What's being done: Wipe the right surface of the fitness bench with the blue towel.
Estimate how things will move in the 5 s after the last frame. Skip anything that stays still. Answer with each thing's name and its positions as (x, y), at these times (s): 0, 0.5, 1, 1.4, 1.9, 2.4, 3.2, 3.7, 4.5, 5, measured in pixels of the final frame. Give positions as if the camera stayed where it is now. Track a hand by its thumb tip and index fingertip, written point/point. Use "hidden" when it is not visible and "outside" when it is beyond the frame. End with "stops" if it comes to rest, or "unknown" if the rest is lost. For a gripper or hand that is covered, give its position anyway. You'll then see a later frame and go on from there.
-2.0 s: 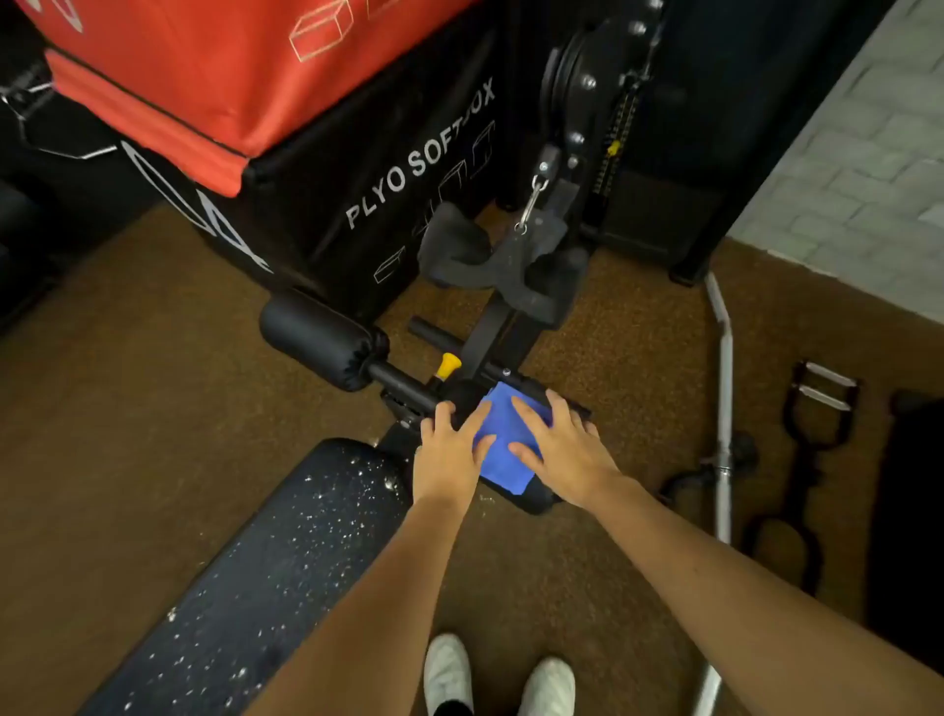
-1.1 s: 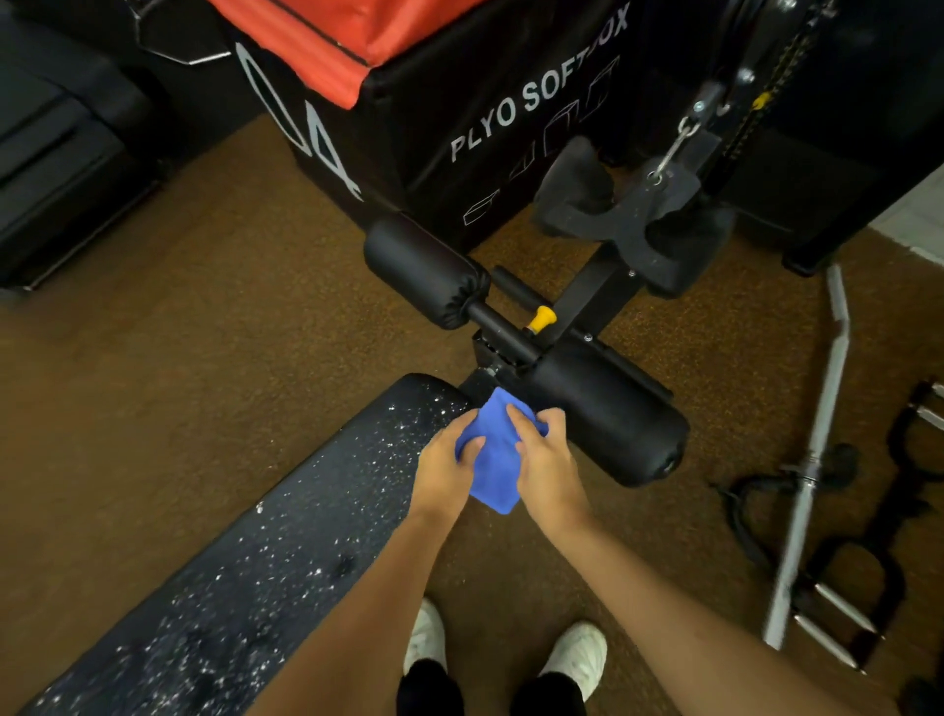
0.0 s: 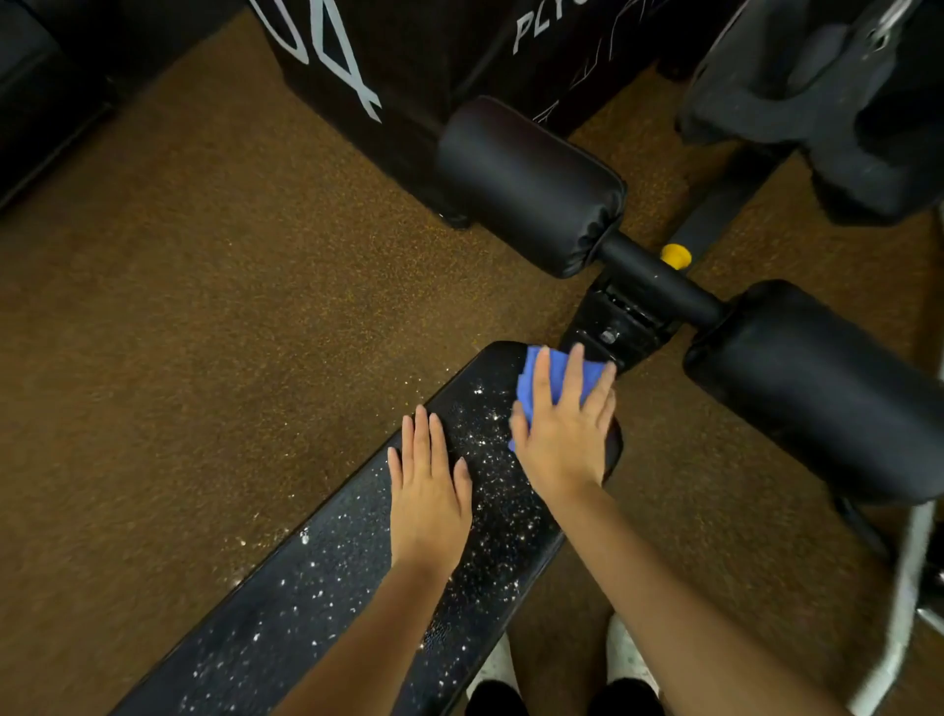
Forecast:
blue towel: (558, 390) (548, 376) (545, 374) (563, 397) (529, 371) (573, 403) (537, 373) (521, 369) (527, 370) (529, 378)
left hand: (460, 458)/(429, 415) (453, 463)/(426, 418) (450, 462)/(423, 419) (449, 459)/(421, 417) (445, 468)/(417, 426) (450, 460)/(416, 423) (445, 468)/(415, 425) (421, 490)/(388, 447) (432, 458)/(401, 423) (433, 466)/(406, 431)
right hand: (517, 410)/(549, 356) (516, 396)/(541, 351) (511, 391)/(537, 347) (536, 413)/(564, 372) (512, 388)/(510, 340) (560, 414)/(584, 386) (514, 389)/(525, 344) (498, 386)/(502, 339) (493, 379)/(507, 341) (514, 390)/(514, 342)

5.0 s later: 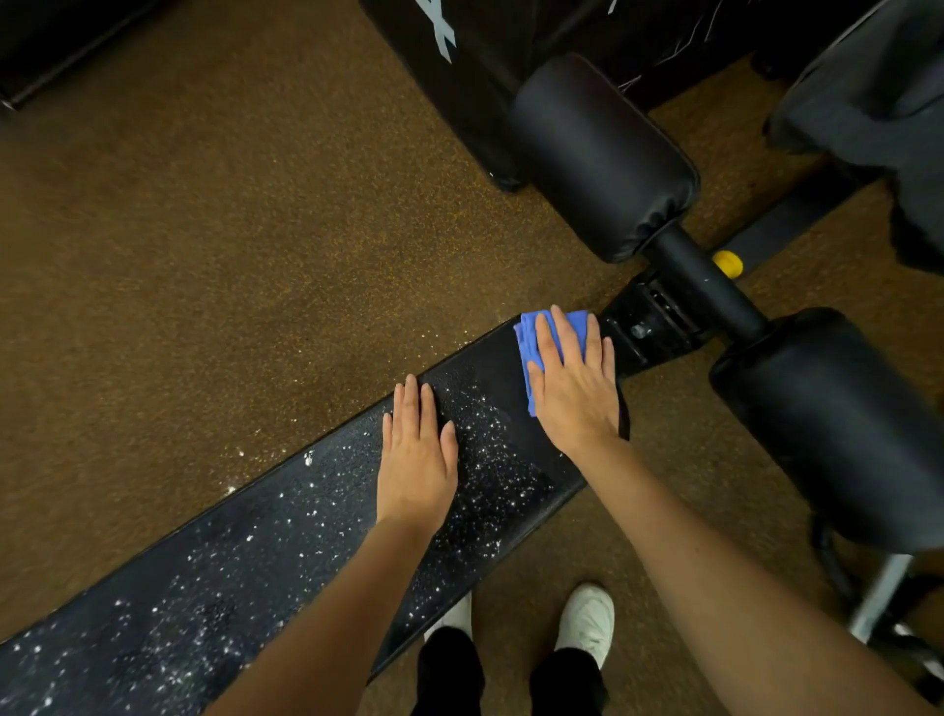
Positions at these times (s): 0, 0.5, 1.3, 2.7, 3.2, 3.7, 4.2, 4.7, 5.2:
blue towel: (552, 354) (581, 381) (560, 448) (513, 345) (479, 353) (529, 370) (563, 393) (565, 419) (559, 414)
left hand: (443, 417)/(422, 379) (452, 435)/(422, 390) (431, 462)/(403, 426) (428, 428)/(399, 393) (421, 431)/(392, 396) (422, 431)/(395, 396) (422, 436)/(394, 399) (425, 439)/(399, 402) (423, 444)/(398, 403)
right hand: (535, 362)/(544, 315) (563, 392)/(577, 353) (549, 467)/(552, 414) (507, 363)/(505, 329) (470, 367)/(468, 334) (523, 396)/(508, 354) (552, 413)/(546, 365) (555, 438)/(551, 388) (542, 426)/(547, 380)

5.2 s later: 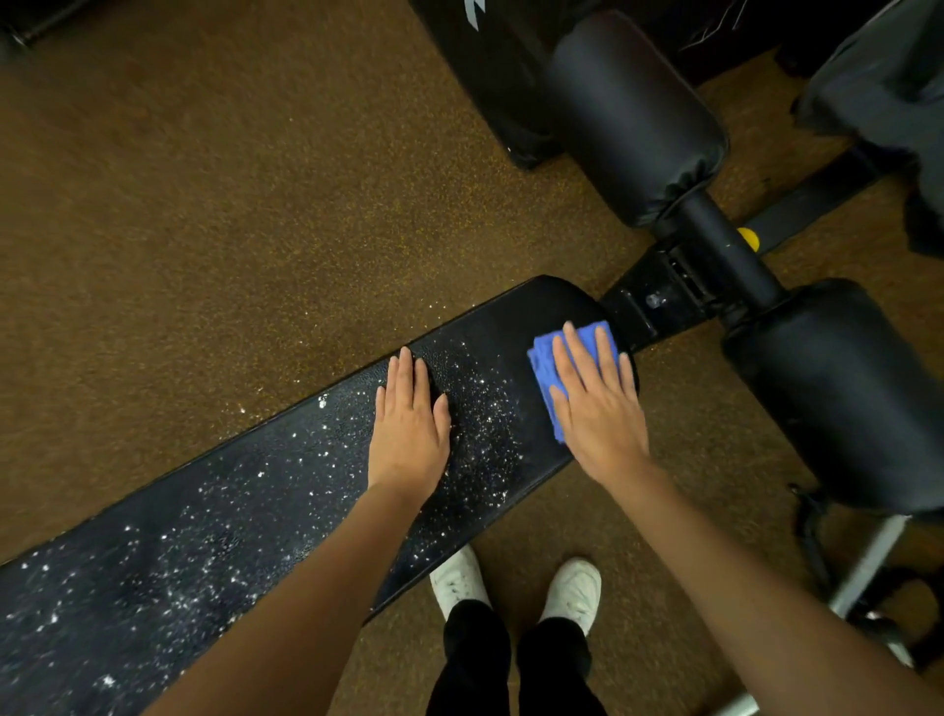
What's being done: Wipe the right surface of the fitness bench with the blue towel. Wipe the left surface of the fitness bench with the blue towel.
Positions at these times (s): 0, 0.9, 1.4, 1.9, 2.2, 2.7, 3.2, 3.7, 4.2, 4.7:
blue towel: (572, 375) (577, 367) (545, 330) (577, 345) (535, 301) (606, 368) (518, 339) (492, 352) (480, 350) (476, 353)
left hand: (439, 393)/(415, 354) (451, 407)/(435, 365) (449, 418)/(432, 379) (447, 418)/(428, 376) (454, 417)/(431, 377) (460, 412)/(431, 370) (455, 411)/(426, 374) (436, 422)/(403, 384) (425, 408)/(393, 372) (517, 343)/(479, 331)
right hand: (555, 385)/(563, 342) (557, 375)/(569, 333) (529, 341)/(529, 301) (559, 353)/(564, 313) (508, 308)/(505, 268) (589, 374)/(620, 349) (498, 365)/(496, 326) (475, 382)/(470, 344) (455, 378)/(447, 326) (552, 370)/(555, 321)

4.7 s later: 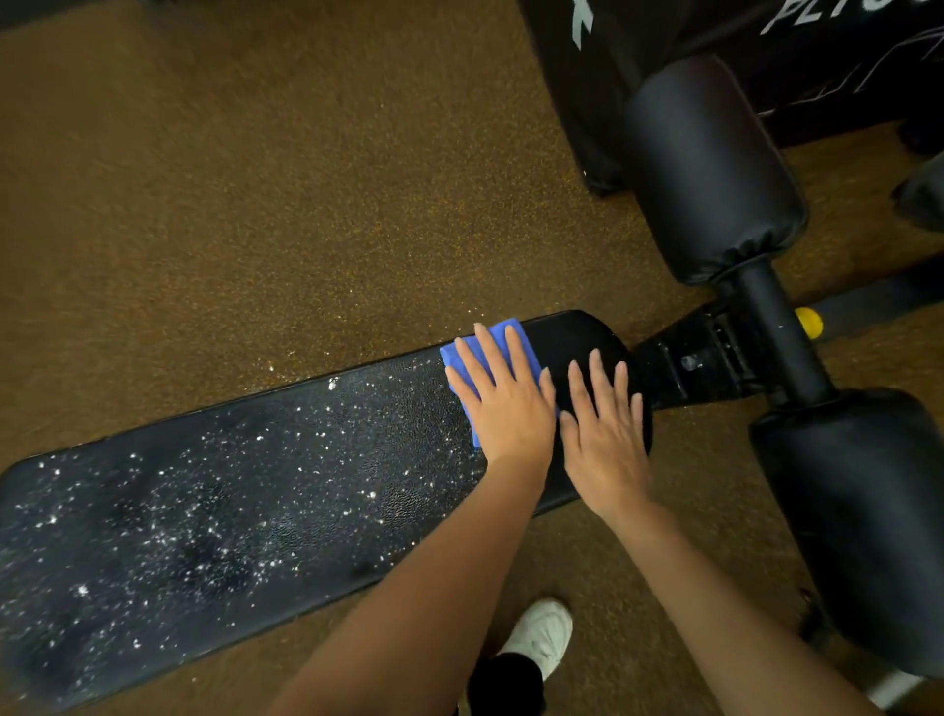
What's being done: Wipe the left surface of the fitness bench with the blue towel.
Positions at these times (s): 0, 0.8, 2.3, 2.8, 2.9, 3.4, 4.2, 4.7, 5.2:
blue towel: (491, 372) (461, 377) (484, 453) (503, 480) (493, 475) (515, 496) (481, 404) (422, 394) (442, 378)
left hand: (533, 373)/(501, 350) (494, 384)/(472, 348) (505, 468)/(505, 416) (535, 494)/(527, 443) (518, 481)/(506, 433) (545, 507)/(525, 457) (511, 409)/(491, 367) (447, 389)/(427, 350) (462, 376)/(443, 343)
right hand: (563, 409)/(578, 359) (551, 414)/(569, 363) (548, 435)/(575, 383) (557, 431)/(575, 381) (554, 440)/(571, 386) (557, 437)/(569, 385) (551, 441)/(569, 387) (547, 441)/(571, 389) (527, 446)/(542, 393)

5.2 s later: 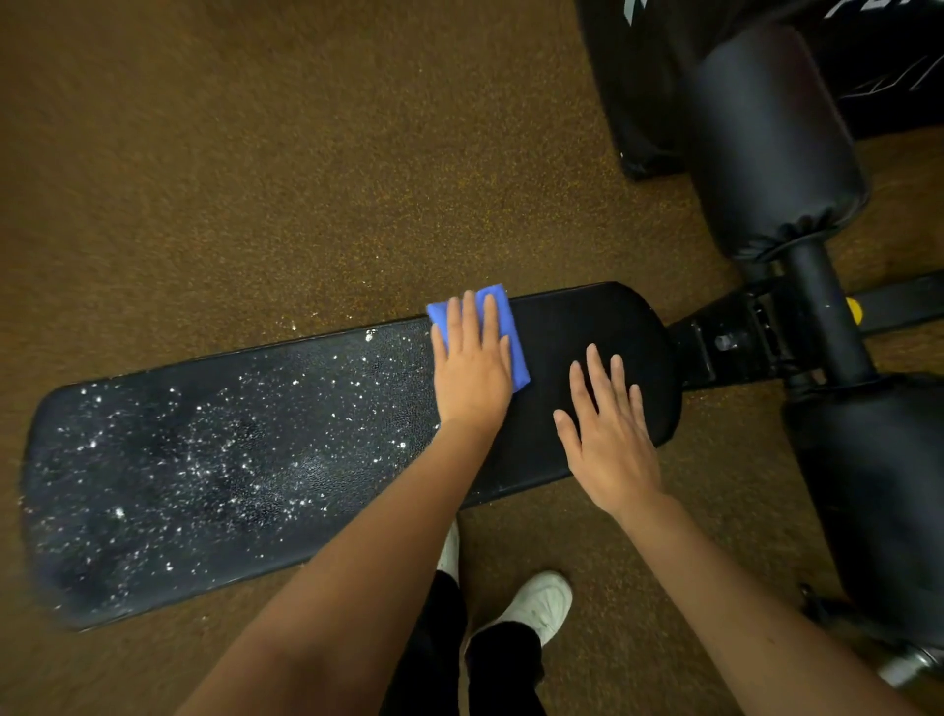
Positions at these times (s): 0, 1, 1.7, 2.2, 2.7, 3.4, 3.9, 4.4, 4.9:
blue towel: (478, 340) (477, 366) (493, 404) (479, 430) (479, 456) (491, 457) (458, 457) (460, 369) (448, 351)
left hand: (499, 337)/(479, 306) (501, 370)/(491, 330) (510, 410)/(506, 370) (500, 435)/(493, 389) (494, 464)/(491, 415) (515, 457)/(491, 413) (483, 455)/(460, 414) (482, 369)/(459, 329) (470, 348)/(448, 309)
right hand: (558, 410)/(575, 361) (547, 415)/(563, 362) (576, 419)/(595, 368) (554, 437)/(565, 384) (552, 430)/(562, 376) (535, 422)/(542, 369) (539, 433)/(549, 379) (545, 429)/(552, 373) (541, 420)/(548, 363)

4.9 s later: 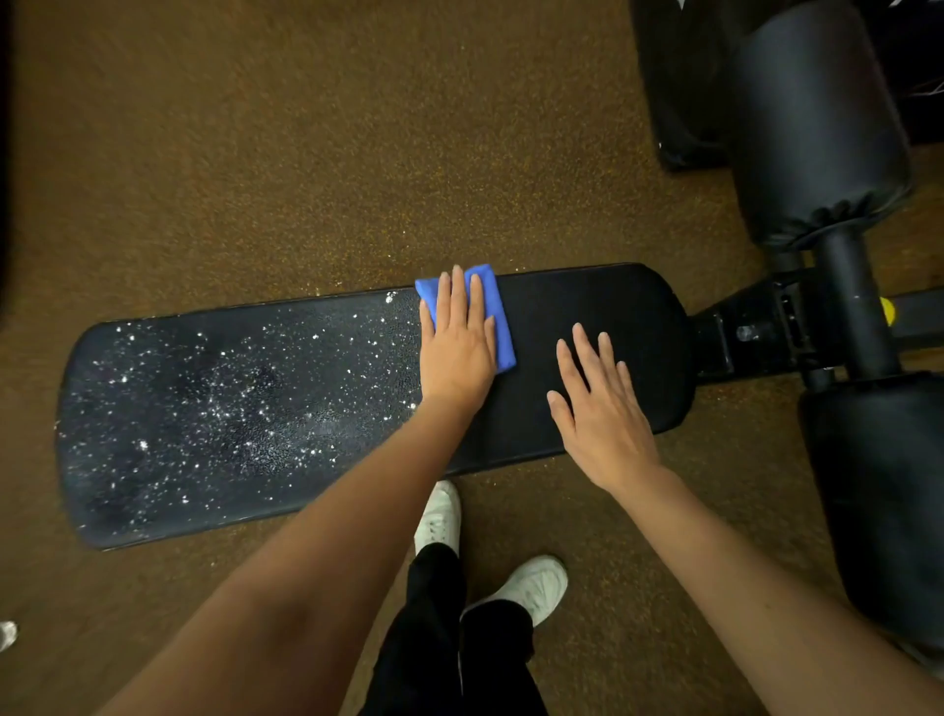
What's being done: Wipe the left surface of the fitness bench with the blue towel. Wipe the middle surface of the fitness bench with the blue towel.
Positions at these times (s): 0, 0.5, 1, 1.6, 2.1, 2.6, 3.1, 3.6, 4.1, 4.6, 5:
blue towel: (465, 319) (495, 298) (451, 314) (435, 311) (466, 321) (453, 321) (448, 308) (438, 302) (446, 320) (462, 334) (448, 346)
left hand: (486, 317)/(468, 278) (515, 292)/(503, 251) (472, 307)/(455, 270) (455, 297)/(430, 269) (488, 315)/(475, 284) (371, 346)/(368, 314) (351, 366)/(351, 329) (347, 369)/(349, 332) (351, 366)/(348, 329) (359, 366)/(349, 328) (352, 370)/(346, 335)
right hand: (551, 393)/(562, 338) (548, 388)/(557, 332) (543, 387)/(558, 331) (539, 388)/(547, 332) (528, 385)/(538, 330) (426, 326)/(452, 278) (414, 314)/(428, 267) (408, 307)/(417, 275) (436, 333)/(433, 301) (455, 347)/(444, 315) (449, 367)/(428, 328)

